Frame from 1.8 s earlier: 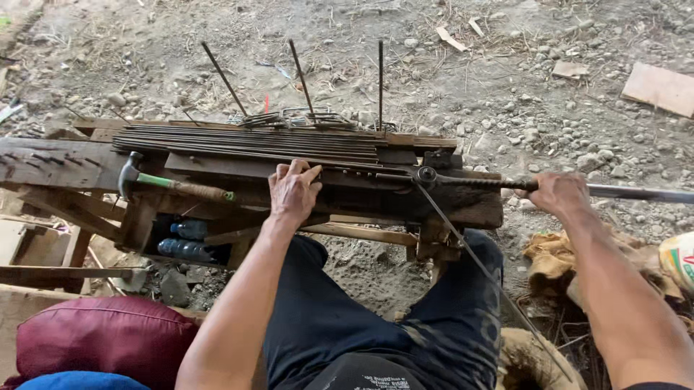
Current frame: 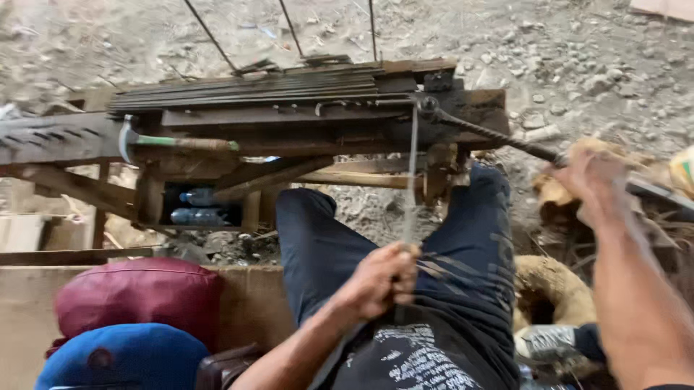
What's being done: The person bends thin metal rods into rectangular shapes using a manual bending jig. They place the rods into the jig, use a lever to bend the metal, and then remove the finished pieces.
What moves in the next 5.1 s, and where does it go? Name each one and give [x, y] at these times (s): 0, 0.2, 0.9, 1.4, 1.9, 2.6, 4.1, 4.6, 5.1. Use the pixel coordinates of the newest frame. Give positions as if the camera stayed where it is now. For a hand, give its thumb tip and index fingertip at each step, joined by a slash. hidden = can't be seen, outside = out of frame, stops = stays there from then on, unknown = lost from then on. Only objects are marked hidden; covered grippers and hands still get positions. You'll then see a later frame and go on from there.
thin metal rod: [413, 157] [410, 159] [413, 160] [411, 161] [411, 154] [421, 99] [343, 94] [350, 91] [440, 65]
long metal bending lever: [569, 164] [566, 173] [575, 167] [573, 170] [572, 148] [403, 6] stops
left hand: [414, 255]/[416, 255] [408, 263]/[408, 262] [422, 281]/[428, 281] [411, 276]/[416, 279] [428, 278]/[428, 282] [429, 148]/[436, 149] [298, 38]/[307, 8] [309, 27]/[331, 28] [369, 28]/[363, 54]
right hand: [537, 167]/[575, 182] [534, 172]/[572, 189] [536, 164]/[576, 170] [538, 164]/[574, 177] [536, 151]/[573, 152] [455, 132]/[442, 125] [399, 201]/[383, 195] [414, 199]/[400, 187] [517, 80]/[513, 80]

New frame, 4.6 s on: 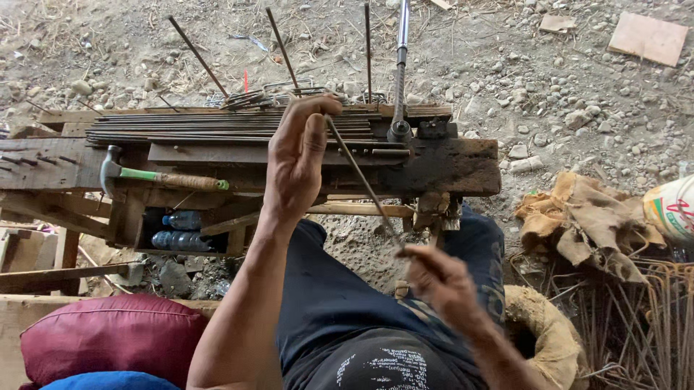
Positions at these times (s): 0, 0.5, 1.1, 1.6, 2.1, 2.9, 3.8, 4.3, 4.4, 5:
thin metal rod: [355, 165] [445, 138] [446, 92] [425, 64] [440, 153] [458, 136] [435, 76] [423, 58] [427, 63] [452, 79]
left hand: [320, 117]/[341, 112] [377, 106]/[369, 126] [365, 93]/[372, 116] [363, 87]/[374, 106] [378, 149]/[378, 153] [379, 126]/[388, 130] [376, 89]/[376, 114] [369, 87]/[374, 114] [370, 87]/[376, 112] [367, 146]/[380, 145]
right hand: [413, 266]/[399, 252] [518, 156]/[513, 152] [500, 94]/[528, 105] [489, 48]/[530, 49] [517, 163]/[538, 168] [516, 148]/[537, 159] [500, 71]/[532, 75] [481, 30]/[519, 23] [487, 40]/[517, 38] [543, 110]/[547, 139]

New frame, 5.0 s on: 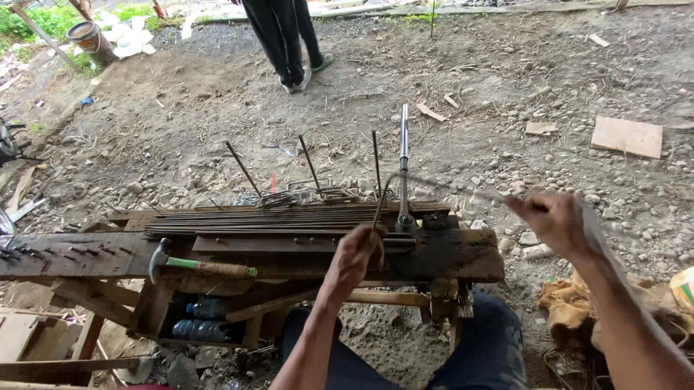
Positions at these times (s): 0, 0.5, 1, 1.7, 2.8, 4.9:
thin metal rod: [439, 185] [434, 241] [443, 261] [432, 264] [423, 238] [423, 244]
long metal bending lever: [403, 165] [403, 165] [403, 165] [403, 165] [403, 165] [537, 216]
left hand: [376, 236]/[387, 236] [366, 298]/[379, 284] [369, 319]/[378, 304] [374, 315]/[372, 286] [372, 287]/[372, 264] [375, 306]/[379, 290]
right hand: [514, 207]/[526, 229] [509, 262]/[508, 261] [519, 289]/[524, 290] [491, 271]/[497, 281] [446, 232]/[449, 234] [530, 217]/[546, 219]

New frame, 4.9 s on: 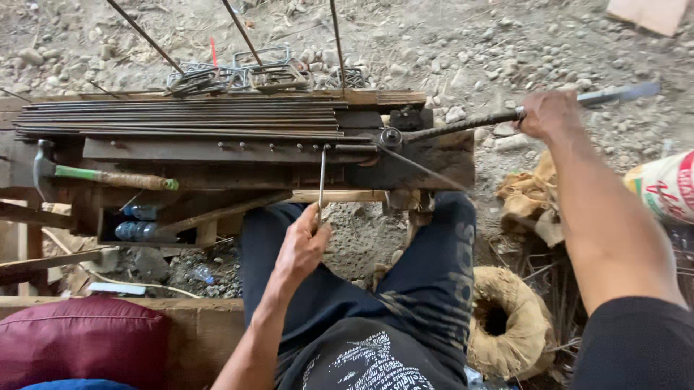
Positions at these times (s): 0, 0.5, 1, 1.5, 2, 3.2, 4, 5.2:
thin metal rod: [387, 152] [382, 175] [380, 181] [377, 187] [376, 190] [377, 184] [377, 176] [374, 177]
long metal bending lever: [531, 112] [540, 188] [540, 208] [537, 224] [536, 235] [368, 32] stops
left hand: [325, 226]/[332, 205] [325, 227]/[328, 206] [321, 226]/[328, 210] [319, 246]/[326, 254] [348, 298]/[363, 289] [335, 287]/[342, 285] [324, 215]/[331, 197] [307, 184]/[326, 168]
right hand: [523, 113]/[541, 116] [521, 195]/[541, 202] [510, 207]/[546, 216] [509, 223]/[530, 229] [511, 237]/[530, 239] [369, 263]/[375, 239] [368, 264]/[375, 229] [390, 218]/[389, 202]

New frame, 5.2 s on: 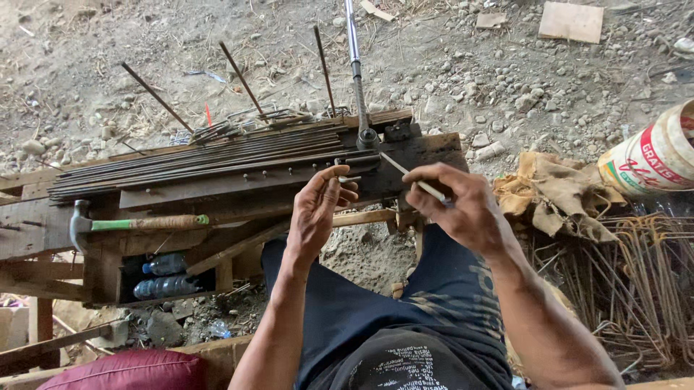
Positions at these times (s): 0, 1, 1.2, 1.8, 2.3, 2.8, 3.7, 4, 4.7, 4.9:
thin metal rod: [390, 161] [352, 165] [373, 197] [352, 168] [340, 146] [340, 154] [339, 156] [324, 137] [317, 166] [317, 164]
left hand: [336, 180]/[347, 167] [323, 228]/[324, 205] [321, 221]/[322, 218] [296, 183]/[300, 179] [283, 156]/[287, 150] [286, 149]/[294, 154] [286, 161]/[295, 159] [288, 162]/[288, 148] [286, 197]/[283, 181] [289, 189]/[289, 176]
right hand: [412, 187]/[408, 175] [494, 146]/[477, 151] [482, 148]/[467, 151] [450, 139]/[441, 138] [423, 126]/[414, 129] [427, 152]/[417, 153] [428, 142]/[418, 145] [444, 124]/[434, 130] [413, 143]/[408, 150] [407, 143]/[404, 152]

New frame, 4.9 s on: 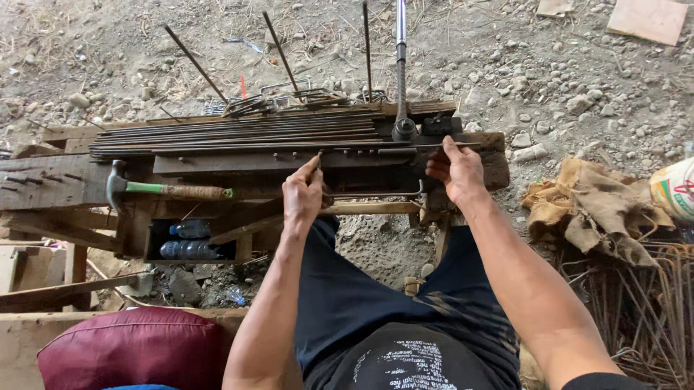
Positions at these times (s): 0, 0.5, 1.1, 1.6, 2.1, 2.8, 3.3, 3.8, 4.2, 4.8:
long metal bending lever: [401, 50] [401, 50] [403, 63] [514, 83] [525, 90] [563, 136] [573, 200] [573, 217] [572, 236] [577, 208]
left hand: [318, 172]/[319, 158] [325, 178]/[320, 158] [324, 181]/[314, 162] [323, 181]/[315, 164] [399, 196]/[394, 180] [412, 199]/[411, 197] [408, 202]/[408, 200] [408, 201]/[410, 198] [411, 201]/[413, 197] [417, 201]/[416, 197]
right hand: [447, 137]/[442, 146] [463, 117]/[459, 130] [422, 82]/[400, 77] [519, 89]/[510, 83] [535, 96]/[520, 81] [540, 149]/[570, 150] [541, 204]/[575, 214] [545, 215]/[568, 224] [546, 230]/[562, 239] [554, 210]/[566, 215]

